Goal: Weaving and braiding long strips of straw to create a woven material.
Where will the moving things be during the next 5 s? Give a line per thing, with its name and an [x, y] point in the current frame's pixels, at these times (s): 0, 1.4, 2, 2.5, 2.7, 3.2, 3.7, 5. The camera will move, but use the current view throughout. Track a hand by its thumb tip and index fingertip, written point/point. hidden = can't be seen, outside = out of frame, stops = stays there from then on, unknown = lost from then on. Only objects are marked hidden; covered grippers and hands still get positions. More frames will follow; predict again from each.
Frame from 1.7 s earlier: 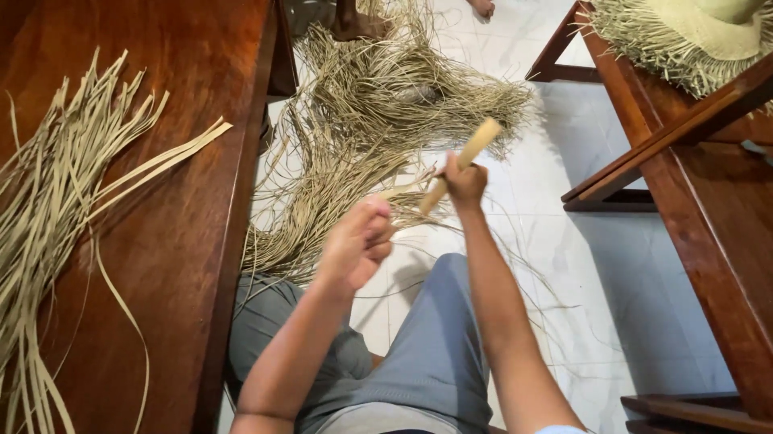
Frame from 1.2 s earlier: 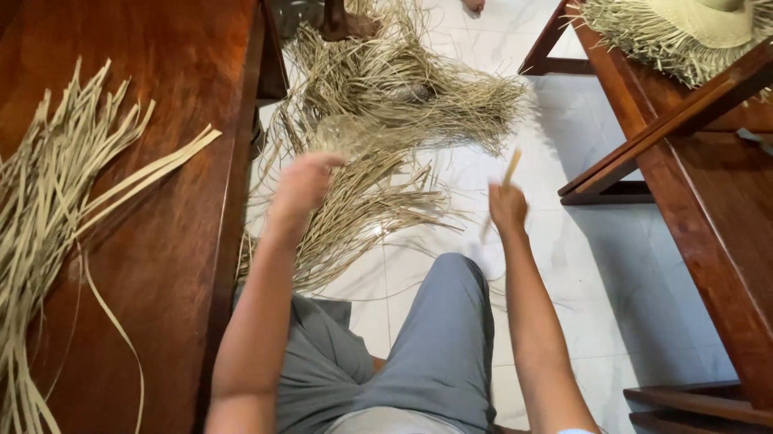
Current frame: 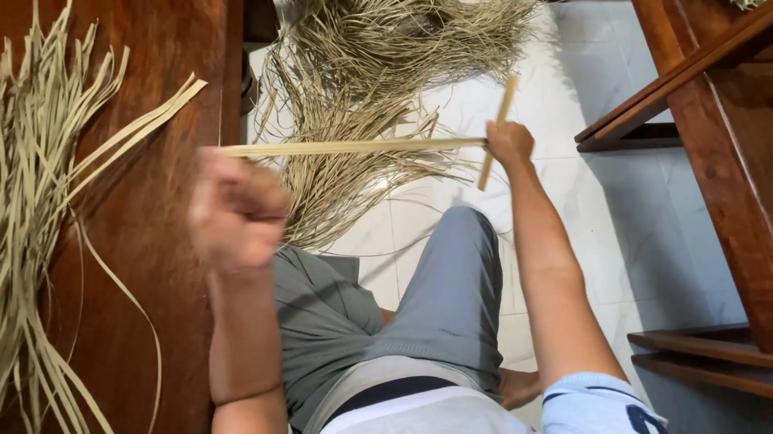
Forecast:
flat bamboo stick: [498, 133] [443, 136] [525, 141] [431, 176] [458, 133] [509, 126] [501, 118] [514, 163]
small bunch of long straw strips: [356, 146] [369, 152] [238, 115] [378, 169] [389, 163] [341, 172] [347, 144] [289, 128]
left hand: [208, 152]/[230, 185] [325, 154]/[339, 169] [242, 147]/[256, 152] [381, 167]/[393, 183] [390, 171]/[403, 189] [296, 188]/[310, 203] [362, 177]/[369, 182] [195, 125]/[216, 128]
right hand: [487, 127]/[496, 141] [423, 135]/[442, 149] [519, 142]/[524, 153] [386, 162]/[382, 165] [425, 119]/[425, 133] [498, 112]/[508, 135] [485, 109]/[473, 129] [501, 156]/[514, 169]

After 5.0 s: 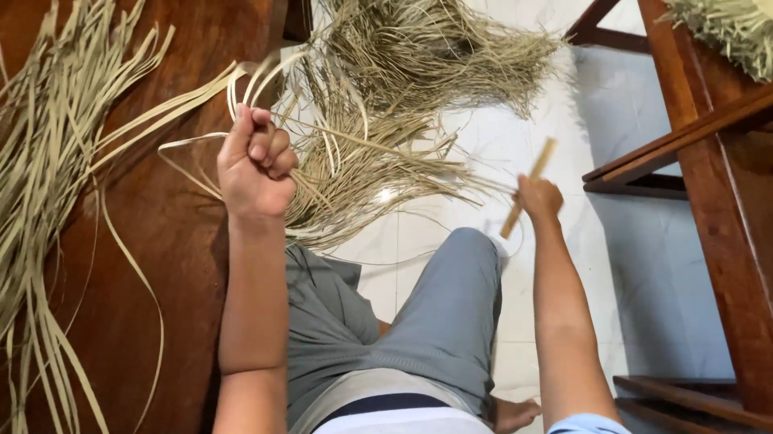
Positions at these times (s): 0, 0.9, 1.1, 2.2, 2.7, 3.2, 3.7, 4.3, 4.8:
flat bamboo stick: [528, 188] [468, 186] [484, 158] [509, 142] [443, 139] [536, 206] [513, 183] [528, 115] [547, 219]
small bunch of long straw strips: [320, 127] [408, 170] [415, 166] [384, 154] [399, 156] [338, 119] [384, 136] [421, 165] [345, 145]
left hand: [242, 112]/[263, 117] [413, 173]/[424, 188] [418, 177]/[430, 192] [411, 198]/[408, 202] [416, 179]/[417, 189] [268, 104]/[288, 112] [395, 145]/[405, 153] [401, 171]/[410, 187] [298, 130]/[312, 139]
right hand: [517, 180]/[526, 194] [424, 167]/[416, 171] [451, 141]/[443, 156] [488, 139]/[475, 142] [419, 139]/[434, 164] [529, 196]/[535, 213] [499, 160]/[466, 154] [505, 97]/[515, 109] [544, 202]/[546, 219]

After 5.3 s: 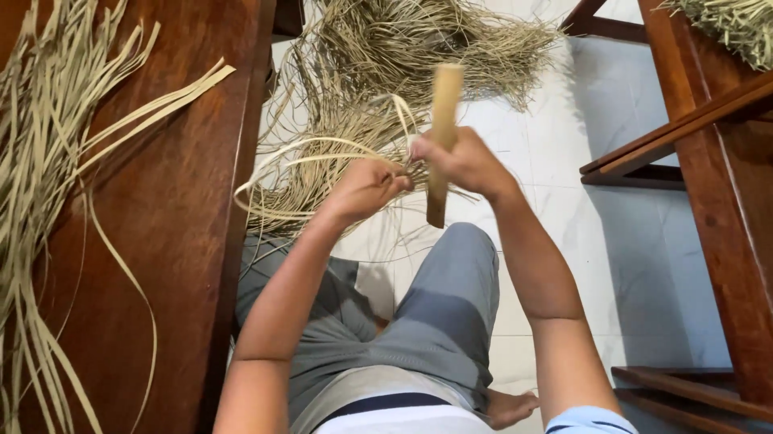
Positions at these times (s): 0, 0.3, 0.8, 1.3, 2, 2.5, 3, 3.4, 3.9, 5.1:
flat bamboo stick: [442, 145] [433, 138] [523, 193] [568, 214] [450, 194] [484, 150] [570, 213] [485, 180] [510, 174] [362, 169]
small bunch of long straw strips: [386, 157] [392, 154] [376, 149] [361, 105] [427, 190] [447, 183] [393, 172] [421, 165] [429, 168] [238, 97]
left hand: [407, 184]/[407, 187] [412, 177]/[407, 187] [337, 136]/[356, 151] [357, 130]/[360, 143] [422, 211]/[413, 217] [429, 201]/[429, 231] [157, 128]/[171, 129] [446, 173]/[452, 174] [407, 162]/[422, 182] unknown
right hand: [413, 143]/[415, 154] [406, 140]/[424, 160] [514, 181]/[522, 199] [558, 205]/[561, 220] [426, 191]/[433, 186] [465, 143]/[475, 173] [570, 195]/[566, 217] [465, 173]/[490, 200] [496, 164]/[503, 185] [373, 177]/[375, 174]

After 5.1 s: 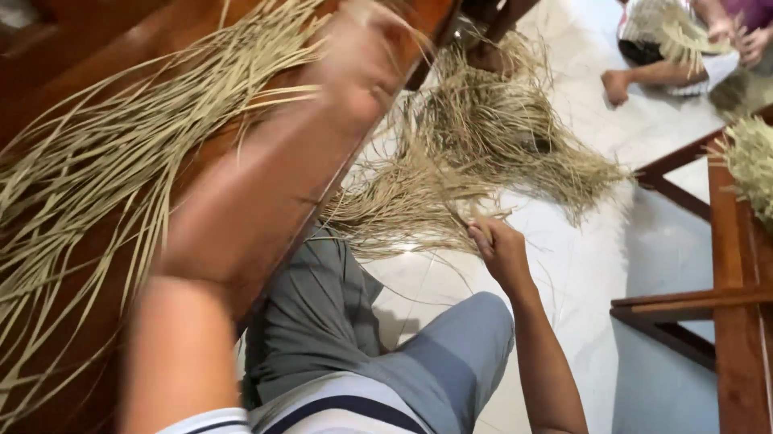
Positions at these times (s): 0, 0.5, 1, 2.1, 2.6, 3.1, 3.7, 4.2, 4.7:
flat bamboo stick: [465, 224] [452, 214] [400, 115] [466, 294] [465, 301] [480, 303] [487, 301] [534, 238] [548, 241]
small bunch of long straw strips: [405, 133] [215, 252] [182, 120] hidden hidden hidden hidden hidden hidden
thin bunch of long straw strips: hidden hidden hidden hidden hidden hidden [463, 272] [482, 237] [495, 242]
right hand: [471, 235]/[472, 233] [446, 198]/[433, 198] [405, 125]/[407, 86] [471, 279]/[466, 274] [479, 286]/[467, 280] [488, 286]/[482, 283] [493, 281]/[488, 285] [535, 220]/[545, 211] [538, 224]/[535, 212]

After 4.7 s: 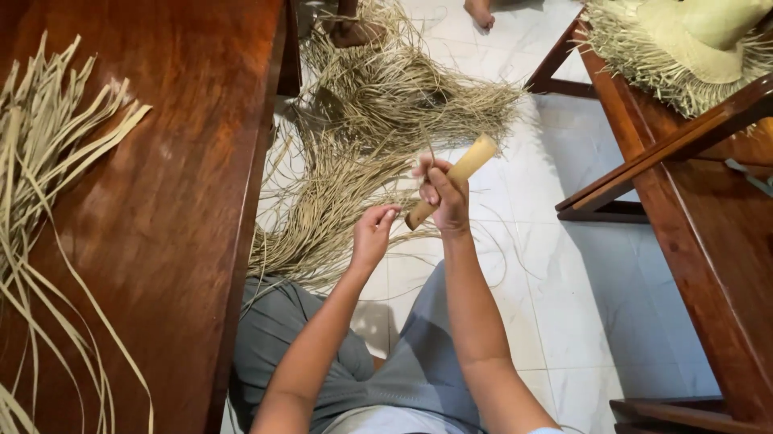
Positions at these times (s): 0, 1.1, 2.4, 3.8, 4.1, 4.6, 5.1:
flat bamboo stick: [449, 182] hidden [443, 204] [449, 216] [448, 223] [443, 215] [439, 229]
thin bunch of long straw strips: [407, 205] hidden [421, 190] [424, 204] stops
left hand: [393, 213]/[400, 208] [296, 246]/[292, 249] [414, 204]/[413, 198] [420, 215]/[428, 223] [419, 215]/[420, 218] [415, 223]/[409, 225] [410, 226]/[414, 236]
right hand: [433, 170]/[426, 161] [689, 199]/[704, 182] [421, 188]/[422, 187] [427, 202]/[431, 206] [425, 205]/[425, 209] [417, 215]/[421, 211] [419, 217]/[422, 217]

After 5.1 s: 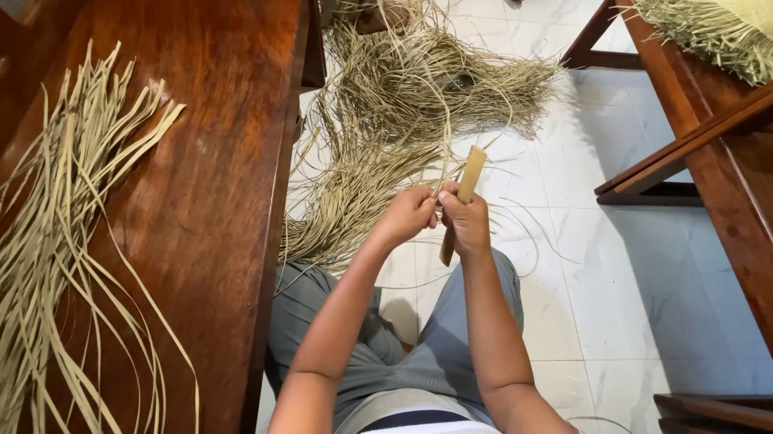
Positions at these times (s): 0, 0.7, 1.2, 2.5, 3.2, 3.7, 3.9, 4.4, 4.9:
flat bamboo stick: [461, 206] [558, 165] [468, 186] [450, 197] [552, 228] [432, 209] [436, 204] [499, 184] [690, 243]
thin bunch of long straw strips: [442, 181] [470, 187] [428, 185] [439, 204] outside [414, 203] [418, 198] [459, 196] [534, 221]
left hand: [432, 204]/[436, 215] [412, 225]/[419, 232] [409, 211]/[413, 219] [435, 221]/[437, 232] [280, 166]/[295, 171] [419, 222]/[414, 227] [424, 217]/[417, 223] [423, 219]/[424, 225] [294, 201]/[291, 204]
right hand: [441, 194]/[443, 194] [553, 133]/[539, 134] [458, 192]/[458, 175] [437, 181]/[452, 197] [557, 202]/[559, 225] [410, 196]/[425, 199] [414, 190]/[436, 200] [490, 166]/[505, 186] [695, 214]/[694, 249]

